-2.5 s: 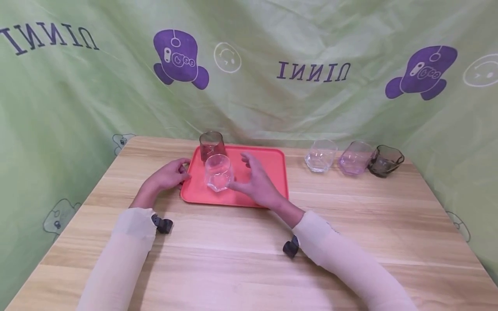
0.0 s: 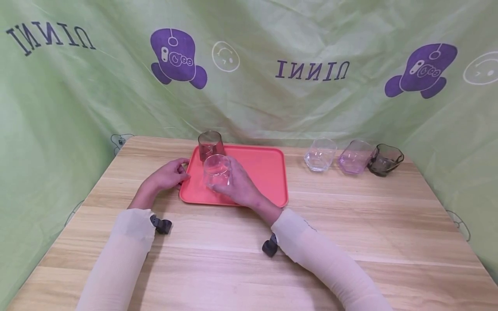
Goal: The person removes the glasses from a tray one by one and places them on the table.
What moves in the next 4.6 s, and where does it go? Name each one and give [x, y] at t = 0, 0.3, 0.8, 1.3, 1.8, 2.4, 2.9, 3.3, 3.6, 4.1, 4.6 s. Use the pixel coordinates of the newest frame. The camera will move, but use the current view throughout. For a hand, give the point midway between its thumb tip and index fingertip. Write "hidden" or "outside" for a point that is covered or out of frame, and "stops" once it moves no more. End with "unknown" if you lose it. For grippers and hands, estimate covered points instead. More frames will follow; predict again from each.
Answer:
clear faceted glass: [217, 173] [218, 172] [226, 171] [240, 173] [264, 175] [301, 177] [338, 180] [363, 182] [378, 180] [386, 180] [388, 180]
right hand: [214, 172] [215, 172] [223, 171] [237, 174] [263, 175] [303, 178] [341, 181] [367, 182] [381, 179] [390, 178] [392, 177]

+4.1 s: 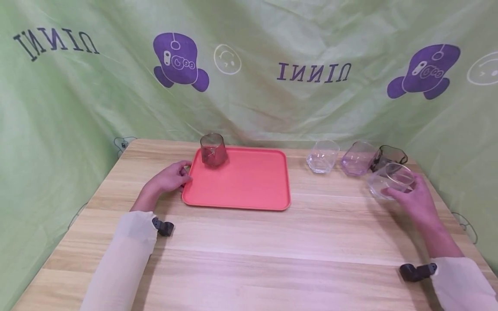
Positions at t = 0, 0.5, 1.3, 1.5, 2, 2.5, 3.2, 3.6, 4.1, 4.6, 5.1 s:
right hand: [393, 180] [396, 179] [409, 172] [415, 165] [376, 155] [306, 159] [252, 157] [238, 153] [228, 148] [220, 147] [214, 146]

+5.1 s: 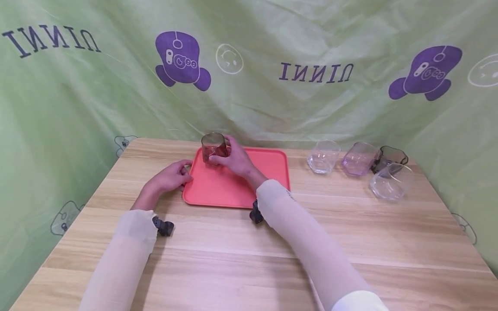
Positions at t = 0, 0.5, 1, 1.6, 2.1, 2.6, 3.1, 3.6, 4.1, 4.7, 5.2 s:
smoky gray faceted glass: [214, 149] [214, 148] [215, 148] [221, 149] [242, 156] [275, 164] [309, 173] [334, 181] [347, 178] [350, 181] hidden
right hand: [215, 146] [214, 147] [215, 147] [222, 148] [244, 154] [278, 164] [312, 173] [338, 181] [354, 179] [358, 181] unknown

